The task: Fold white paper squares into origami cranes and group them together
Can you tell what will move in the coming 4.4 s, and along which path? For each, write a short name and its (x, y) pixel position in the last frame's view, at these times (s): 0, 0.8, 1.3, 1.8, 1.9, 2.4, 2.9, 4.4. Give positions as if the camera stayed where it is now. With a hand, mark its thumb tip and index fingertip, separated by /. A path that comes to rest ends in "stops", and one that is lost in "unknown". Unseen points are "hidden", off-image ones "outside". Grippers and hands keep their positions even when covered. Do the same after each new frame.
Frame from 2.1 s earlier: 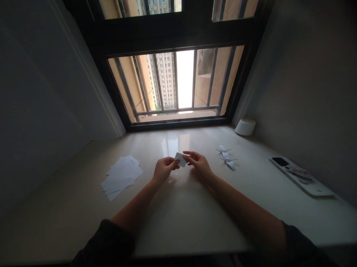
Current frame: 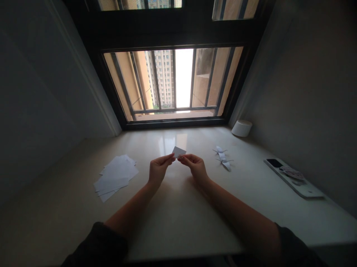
folded white paper: (178, 152) (180, 152) (179, 152) (178, 154) (178, 155) (177, 155) (177, 154) (173, 161)
right hand: (181, 158)/(181, 157) (183, 156)/(183, 156) (183, 156)/(184, 156) (182, 157)/(187, 155) (182, 158)/(187, 155) (180, 161)/(185, 155) (182, 159)/(186, 156) (177, 166)/(176, 161)

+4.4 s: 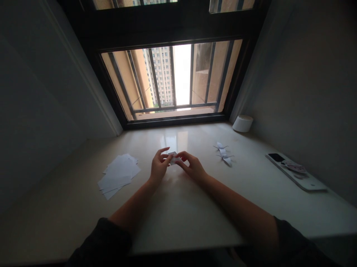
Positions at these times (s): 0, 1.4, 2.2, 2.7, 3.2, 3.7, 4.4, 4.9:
folded white paper: (173, 158) (175, 153) stops
left hand: (174, 155)/(170, 149) (174, 156)/(174, 154) (175, 156)/(173, 156) (174, 155)/(172, 155) stops
right hand: (177, 163)/(176, 158) (180, 158)/(180, 155) (181, 156)/(181, 153) (181, 155)/(180, 153) (181, 155)/(181, 150) (184, 152)/(180, 151) (182, 156)/(178, 152) (181, 156)/(179, 153)

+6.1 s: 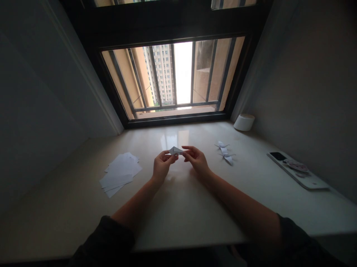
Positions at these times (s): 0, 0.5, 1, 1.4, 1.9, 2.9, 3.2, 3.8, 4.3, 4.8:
left hand: (177, 155)/(175, 152) (179, 156)/(176, 152) (177, 155)/(174, 151) (178, 156)/(175, 153) (176, 155)/(177, 156) (174, 153)/(177, 156) (172, 153)/(177, 156) (172, 153)/(176, 159) (171, 153)/(174, 160) (174, 153)/(171, 145)
right hand: (183, 154)/(182, 148) (183, 156)/(184, 150) (184, 153)/(181, 149) (183, 154)/(182, 150) (182, 155)/(181, 151) (180, 157)/(179, 152) (181, 155)/(179, 154) (181, 156)/(181, 153) (179, 162)/(179, 151) (180, 157)/(180, 157)

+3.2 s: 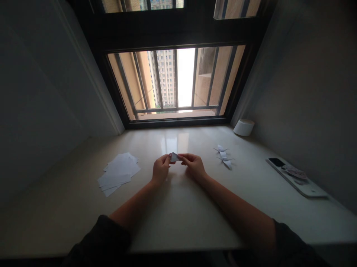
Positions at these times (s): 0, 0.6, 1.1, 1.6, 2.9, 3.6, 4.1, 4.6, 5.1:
folded white paper: (174, 157) (175, 157) (174, 157) (175, 155) (178, 158) (182, 162) (177, 158) stops
left hand: (172, 154)/(176, 158) (171, 155)/(175, 161) (170, 154)/(173, 161) (173, 155)/(171, 147) (179, 159)/(179, 153) (183, 165)/(183, 159) (179, 162)/(178, 154) (176, 162)/(175, 155) (175, 161)/(176, 155)

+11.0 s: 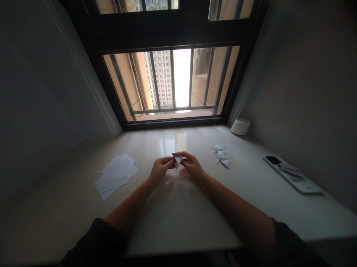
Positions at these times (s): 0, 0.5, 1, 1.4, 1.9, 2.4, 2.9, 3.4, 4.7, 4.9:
right hand: (178, 160)/(174, 155) (179, 159)/(175, 154) (179, 159)/(178, 155) (179, 159)/(178, 156) (180, 159)/(180, 157) (179, 161)/(180, 159) (181, 156)/(179, 155) (180, 157)/(179, 153) (178, 158)/(174, 161) (177, 159)/(175, 162)

